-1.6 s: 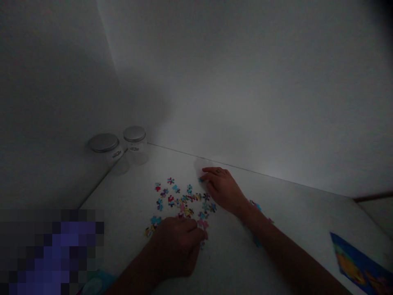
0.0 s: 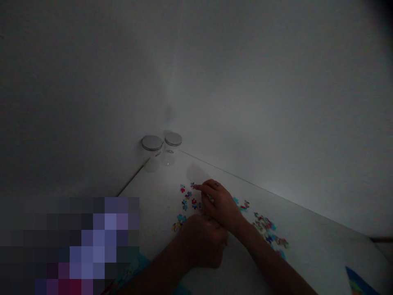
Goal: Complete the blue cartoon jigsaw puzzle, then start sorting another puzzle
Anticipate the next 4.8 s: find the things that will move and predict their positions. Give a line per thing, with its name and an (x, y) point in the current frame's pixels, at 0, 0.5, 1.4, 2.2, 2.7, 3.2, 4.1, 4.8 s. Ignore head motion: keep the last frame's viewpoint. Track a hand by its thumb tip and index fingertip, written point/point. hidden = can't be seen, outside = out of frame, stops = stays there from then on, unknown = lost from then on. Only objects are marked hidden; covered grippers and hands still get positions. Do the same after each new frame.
bunch of multicolored puzzle pieces: (192, 205) (192, 205) (192, 205) (192, 205) (192, 205) (192, 205) (198, 205) (188, 195)
red and white puzzle piece: (183, 188) (184, 185) (217, 183) (216, 181) stops
left hand: (221, 243)/(221, 243) (218, 246)/(221, 247) (222, 249)/(222, 247) (243, 287)/(234, 278) (237, 264)/(235, 262) (222, 236)/(228, 239) (230, 243)/(235, 229) (210, 210)/(213, 204)
right hand: (204, 194)/(193, 188) (189, 199)/(184, 188) (222, 189)/(215, 185) (221, 194)/(211, 187) (248, 193)/(240, 186) (240, 201)/(235, 198) (226, 207)/(220, 198) (244, 192)/(236, 182)

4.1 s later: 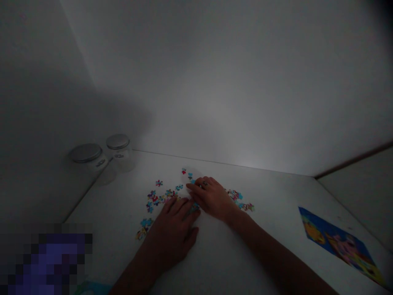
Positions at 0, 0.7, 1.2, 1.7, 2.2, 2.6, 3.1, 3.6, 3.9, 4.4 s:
bunch of multicolored puzzle pieces: (165, 203) (154, 197) (149, 201) (146, 198) (148, 205) stops
bunch of mostly blue puzzle pieces: (236, 200) (236, 200) (239, 203) (229, 203) (224, 201) stops
turquoise cartoon picture card: (96, 289) (96, 289) (96, 289) (96, 289) (96, 289) (96, 289) outside outside outside outside
left hand: (197, 229)/(202, 213) (174, 204)/(178, 197) (183, 213)/(184, 195) (177, 209)/(176, 197) (227, 224)/(217, 185) (213, 195)/(207, 187) outside outside outside (222, 275)/(219, 260)
right hand: (192, 194)/(187, 188) (206, 175)/(199, 167) (194, 189)/(187, 180) (262, 215)/(258, 191) (240, 234)/(241, 194) (242, 225)/(241, 198) outside outside outside/(247, 282) (251, 223)/(246, 210)

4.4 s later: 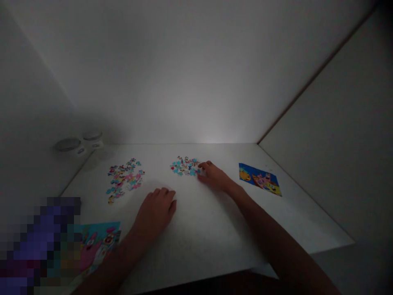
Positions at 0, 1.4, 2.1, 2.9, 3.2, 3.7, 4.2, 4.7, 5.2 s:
pink puzzle piece: hidden (185, 192) (181, 191) (176, 190) (178, 192) (178, 193) (177, 194) (177, 195) (175, 187)
left hand: (174, 203)/(175, 199) (179, 191)/(188, 187) (177, 194)/(172, 197) (173, 194)/(176, 192) (177, 197)/(177, 192) (174, 195)/(177, 191) (177, 197)/(177, 195) (174, 198)/(180, 194) (173, 188)/(176, 187)
right hand: (200, 176)/(199, 170) (200, 188)/(194, 187) (194, 184)/(190, 179) (205, 181)/(202, 180) (203, 183)/(199, 176) (202, 181)/(198, 178) (202, 184)/(200, 181) (201, 184)/(200, 180) (203, 181)/(197, 178)

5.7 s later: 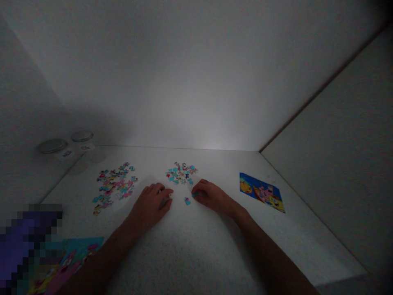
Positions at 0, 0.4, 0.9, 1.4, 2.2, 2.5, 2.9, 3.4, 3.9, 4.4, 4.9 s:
blue and purple puzzle piece: (187, 201) (186, 202) (183, 205) (191, 196) (195, 195) stops
light blue puzzle piece: (195, 194) (190, 199) (192, 208) (192, 210) (192, 210) (192, 210) (190, 207) (184, 214) (183, 215) (184, 218) (184, 218)
pink and green puzzle piece: hidden hidden hidden hidden hidden hidden hidden (204, 179) (212, 194) (203, 209) (203, 209)
left hand: (169, 199)/(173, 194) (182, 211)/(186, 205) (178, 208)/(182, 204) (168, 198)/(174, 192) (165, 197)/(170, 193) (165, 196)/(169, 194) (184, 221)/(192, 218) (181, 221)/(186, 212) (180, 220)/(184, 215) (180, 220)/(189, 217) (181, 213)/(189, 211)
right hand: (196, 197)/(192, 195) (193, 202)/(187, 200) (196, 210)/(190, 209) (193, 199)/(196, 199) (195, 200)/(189, 194) (195, 197)/(193, 193) (200, 178)/(197, 172) (203, 180)/(202, 178) (213, 198)/(212, 195) (201, 196)/(201, 197) (193, 175)/(192, 174)

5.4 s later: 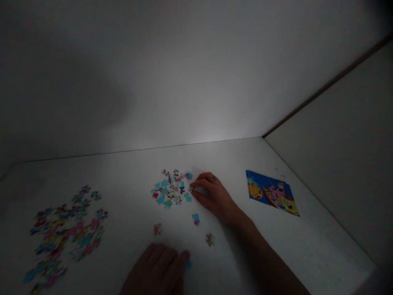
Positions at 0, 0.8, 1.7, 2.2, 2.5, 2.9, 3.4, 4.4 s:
pink patterned puzzle piece: (191, 189) (196, 195) (187, 219) (179, 235) (182, 234) (198, 226) (199, 232) (197, 227)
right hand: (194, 191)/(191, 185) (199, 197)/(194, 193) (192, 219)/(189, 213) (184, 240)/(185, 231) (193, 222)/(188, 222) (202, 235)/(203, 224) (201, 238)/(201, 232) (200, 232)/(201, 231)

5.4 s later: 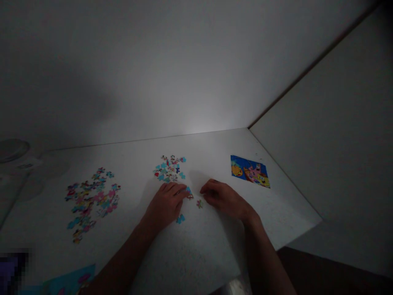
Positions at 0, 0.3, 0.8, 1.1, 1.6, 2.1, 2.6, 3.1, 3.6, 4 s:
pink and green puzzle piece: (200, 204) (198, 203) (185, 215) stops
right hand: (207, 199)/(201, 197) (203, 209)/(198, 203) (189, 200)/(188, 202) (188, 166)/(185, 157) (189, 167)/(187, 166) (183, 162)/(181, 161) (183, 167)/(182, 161) (188, 169)/(188, 168) (198, 200)/(192, 197) (197, 209)/(194, 204)

